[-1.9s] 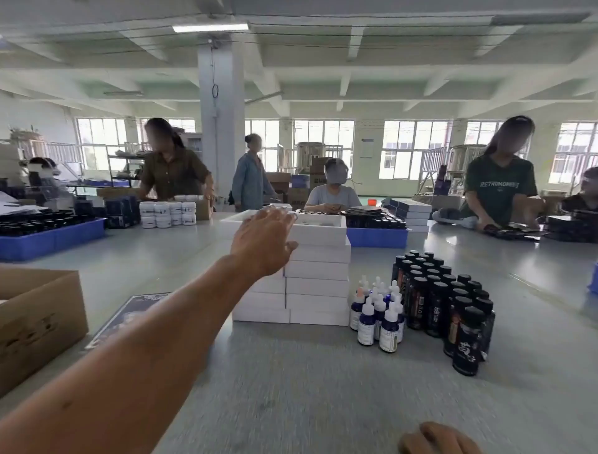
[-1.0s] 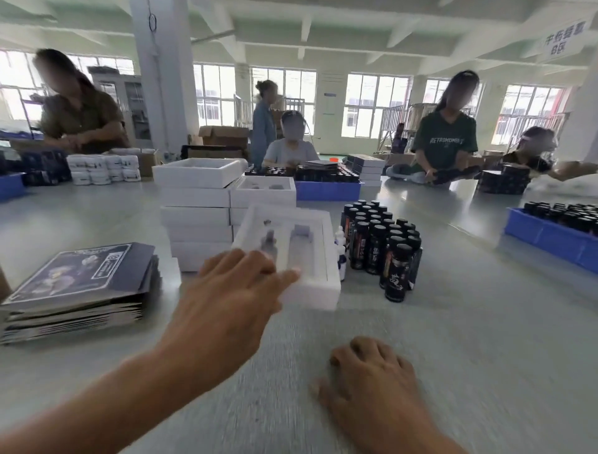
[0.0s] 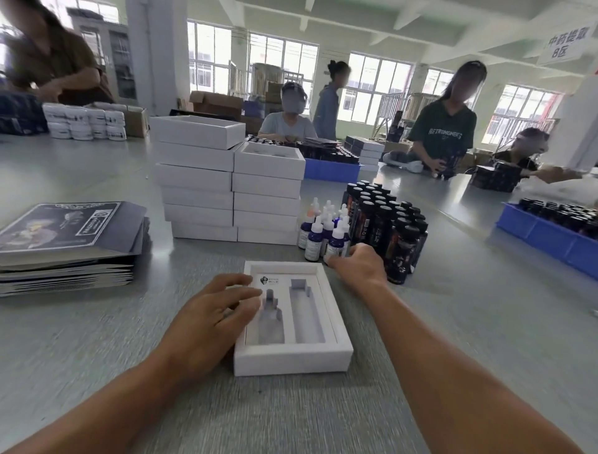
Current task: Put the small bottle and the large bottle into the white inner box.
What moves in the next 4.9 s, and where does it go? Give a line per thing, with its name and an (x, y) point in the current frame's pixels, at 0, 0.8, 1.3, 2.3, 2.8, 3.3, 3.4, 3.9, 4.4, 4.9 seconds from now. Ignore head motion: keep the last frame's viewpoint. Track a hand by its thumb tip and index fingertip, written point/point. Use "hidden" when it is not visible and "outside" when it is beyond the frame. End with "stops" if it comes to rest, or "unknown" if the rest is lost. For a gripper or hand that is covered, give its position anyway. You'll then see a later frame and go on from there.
white inner box tray: (292, 316) (304, 319) (291, 320) (291, 323) (313, 322) (357, 311) (357, 312) (355, 312) (344, 314) (340, 314)
small blue dropper bottle: (335, 243) (322, 253) (283, 322) (280, 331) (296, 330) (349, 322) (350, 322) (348, 327) stops
large black bottle: (402, 255) (402, 255) (402, 255) (402, 255) (402, 255) (404, 252) (404, 252) (402, 247) (361, 304) (356, 300)
left hand: (258, 298)/(267, 295) (264, 305)/(265, 283) (255, 295)/(256, 280) (283, 323)/(290, 297) (295, 326)/(303, 305) (352, 316)/(348, 292) (350, 315)/(348, 293) (350, 312)/(344, 297) stops
right hand: (324, 255)/(340, 261) (309, 269)/(324, 285) (263, 312)/(281, 298) (284, 318)/(280, 323) (353, 267)/(350, 278) (384, 258)/(402, 269) (385, 257)/(409, 266) (394, 253)/(401, 262) (358, 289)/(368, 293) (352, 292)/(364, 300)

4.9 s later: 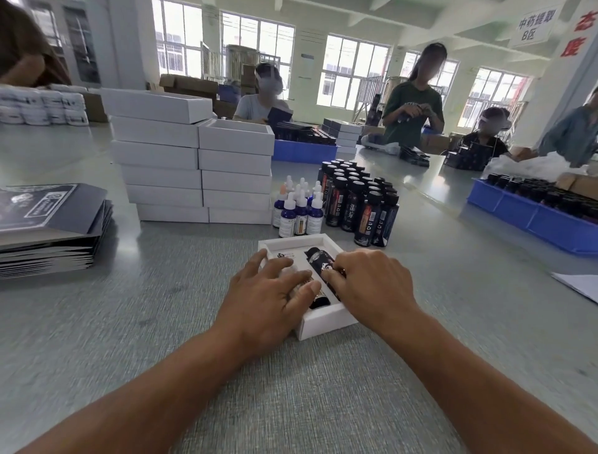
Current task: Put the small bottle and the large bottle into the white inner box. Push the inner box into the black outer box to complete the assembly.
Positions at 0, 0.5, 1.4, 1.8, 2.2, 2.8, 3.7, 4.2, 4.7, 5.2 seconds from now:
white inner box tray: (310, 284) (314, 285) (255, 309) (265, 310) (270, 310) (264, 306) (304, 304) (307, 307) (335, 300) (336, 298)
small blue dropper bottle: (317, 298) (318, 298) (279, 319) (280, 314) (283, 314) (281, 313) (319, 308) (322, 311) (352, 303) (353, 302)
large black bottle: (326, 270) (327, 272) (262, 291) (263, 289) (266, 287) (265, 287) (309, 284) (307, 288) (326, 281) (330, 281)
black printed outer box sleeve: (45, 210) (45, 210) (45, 210) (45, 210) (42, 210) (97, 220) (215, 271) (203, 262) (162, 255) (175, 225)
left hand: (314, 282)/(312, 267) (316, 283)/(312, 267) (284, 358)/(266, 302) (197, 239)/(177, 216) outside (24, 221)/(11, 217) (173, 265)/(133, 295) (139, 245)/(115, 260) (96, 233)/(71, 196) (122, 231)/(119, 179)
right hand: (322, 262)/(335, 270) (326, 271)/(330, 279) (293, 285)/(296, 265) (291, 289)/(306, 294) (306, 279)/(310, 282) (293, 290)/(305, 288) (334, 292)/(346, 268) (335, 307)/(357, 316) (370, 282)/(373, 287) (372, 282)/(373, 288)

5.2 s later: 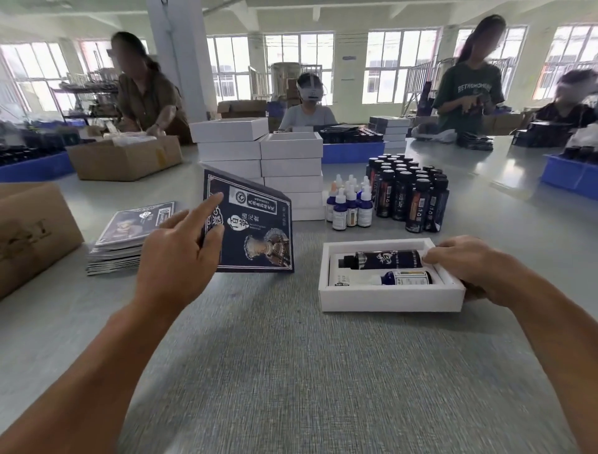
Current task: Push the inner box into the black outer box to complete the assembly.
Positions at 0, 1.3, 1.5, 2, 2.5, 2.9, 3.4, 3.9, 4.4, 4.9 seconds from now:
white inner box tray: (388, 276) (375, 263) (369, 270) (378, 274) (367, 278) (344, 278) hidden hidden hidden outside
small blue dropper bottle: (405, 279) (387, 266) (379, 273) (388, 277) (378, 283) (336, 282) hidden hidden hidden hidden
large black bottle: (381, 260) (375, 248) (362, 255) (366, 260) (358, 262) (334, 263) hidden hidden hidden hidden
black printed outer box sleeve: (248, 223) (256, 270) (254, 270) (260, 272) (263, 275) (271, 276) (287, 277) (304, 277) (450, 285) (537, 237)
left hand: (220, 221)/(217, 185) (216, 250)/(219, 239) (214, 250)/(217, 240) (215, 251)/(219, 242) (235, 258)/(228, 247) (252, 258)/(237, 244) (270, 263)/(256, 244) (281, 259)/(273, 251) (368, 267)/(358, 242) (371, 283)/(362, 272)
right hand: (421, 259)/(423, 265) (412, 248)/(411, 252) (398, 254)/(398, 261) (405, 259)/(407, 260) (394, 256)/(396, 270) (358, 257)/(353, 276) (321, 284)/(329, 265) (314, 326)/(326, 275) (466, 330)/(477, 271) (515, 258)/(549, 232)

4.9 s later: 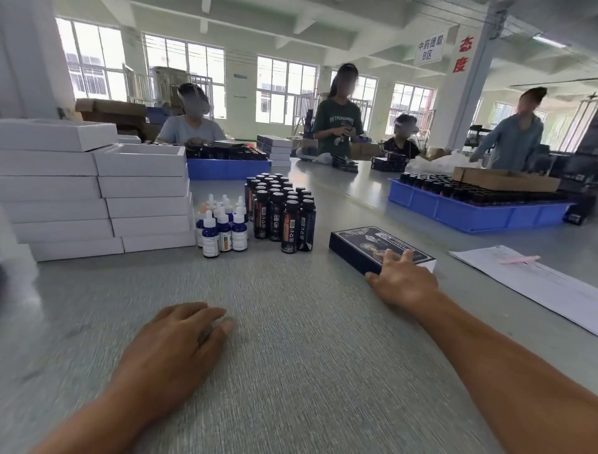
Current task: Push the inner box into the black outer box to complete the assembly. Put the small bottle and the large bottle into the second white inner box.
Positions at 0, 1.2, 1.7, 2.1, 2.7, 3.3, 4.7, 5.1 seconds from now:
white inner box tray: (425, 268) (369, 253) stops
black printed outer box sleeve: (381, 251) (354, 237) stops
white inner box tray: (54, 135) (54, 135) (54, 135) (54, 135) (57, 133) (49, 161) (192, 325) (191, 323)
small blue dropper bottle: (210, 237) (210, 237) (210, 237) (210, 237) (208, 236) (210, 235) (146, 316) (155, 333)
left hand: (227, 325)/(227, 308) (229, 322)/(226, 311) (226, 323)/(221, 312) (199, 306)/(206, 291) (35, 149)/(29, 102) (71, 207)/(83, 187) (118, 295)/(128, 284) (120, 299)/(133, 292)
right hand: (367, 271)/(389, 246) (275, 265)/(285, 269) (199, 253)/(215, 261) (195, 245)/(218, 251) (209, 247)/(216, 253) (210, 244)/(220, 251) (112, 318)/(151, 296) (123, 324)/(146, 313)

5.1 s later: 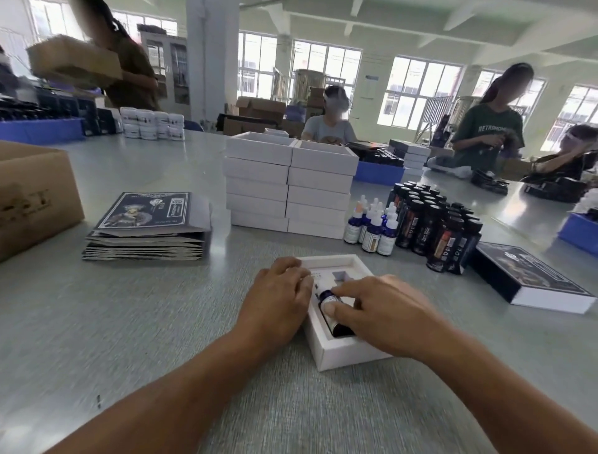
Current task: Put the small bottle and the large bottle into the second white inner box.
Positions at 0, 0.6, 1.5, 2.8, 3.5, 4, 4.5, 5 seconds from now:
white inner box tray: (341, 311) (342, 310) (369, 303) (361, 308) (355, 309) (356, 308) (348, 304) (347, 303)
small blue dropper bottle: (333, 312) (330, 315) (352, 307) (346, 315) (345, 317) (346, 316) (347, 316) (342, 313)
large black bottle: (444, 245) (444, 245) (448, 242) (375, 298) (370, 302) (367, 298) (360, 295) (357, 295)
left hand: (310, 274)/(311, 269) (321, 279)/(323, 273) (354, 302)/(366, 279) (357, 307)/(355, 289) (355, 307)/(351, 289) (353, 308)/(351, 289) (352, 300)/(341, 289) (170, 182)/(145, 179)
right hand: (321, 297)/(327, 292) (323, 305)/(332, 317) (433, 254)/(452, 264) (369, 282)/(381, 283) (364, 276)/(367, 281) (357, 304)/(363, 297) (362, 304)/(351, 287) (367, 311)/(356, 292)

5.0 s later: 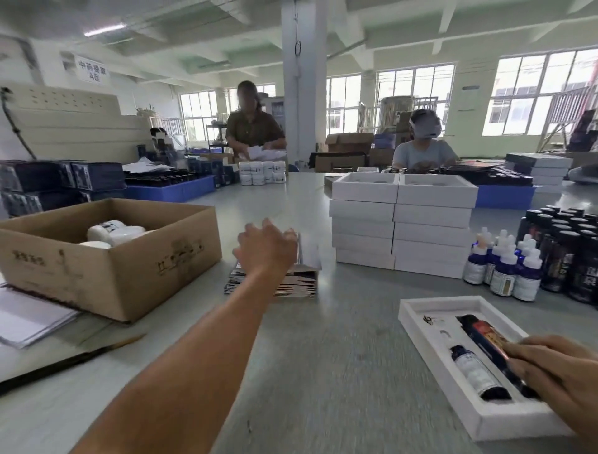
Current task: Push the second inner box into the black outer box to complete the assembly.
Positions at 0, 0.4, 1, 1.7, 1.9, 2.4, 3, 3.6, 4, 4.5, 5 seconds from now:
white inner box tray: (481, 360) (479, 361) (466, 355) (437, 343) (444, 348) outside outside outside outside outside (567, 406)
small blue dropper bottle: (477, 372) (476, 371) (466, 366) (441, 354) (451, 362) outside outside outside outside outside (550, 405)
large black bottle: (495, 351) (494, 348) (476, 341) (444, 326) (455, 331) outside outside outside outside outside (556, 376)
black printed outer box sleeve: (285, 253) (284, 256) (317, 259) (315, 254) (322, 256) (438, 333) (428, 340) (420, 334) (421, 337) (428, 342) (443, 351)
stack of flat black box sleeves: (278, 279) (278, 279) (317, 280) (310, 278) stops
left hand: (289, 228)/(269, 226) (273, 263)/(253, 281) (288, 240)/(271, 271) (297, 238)/(268, 228) (301, 232)/(284, 219) (395, 292)/(391, 280) (380, 304)/(383, 298) (375, 301)/(376, 300) (371, 300)/(375, 300) (379, 306)/(383, 295) (411, 319)/(397, 297)
right hand: (513, 374)/(495, 349) (514, 369)/(491, 342) (496, 360)/(477, 340) (462, 334)/(489, 301) (476, 357)/(498, 348) outside outside outside outside outside (594, 379)/(580, 395)

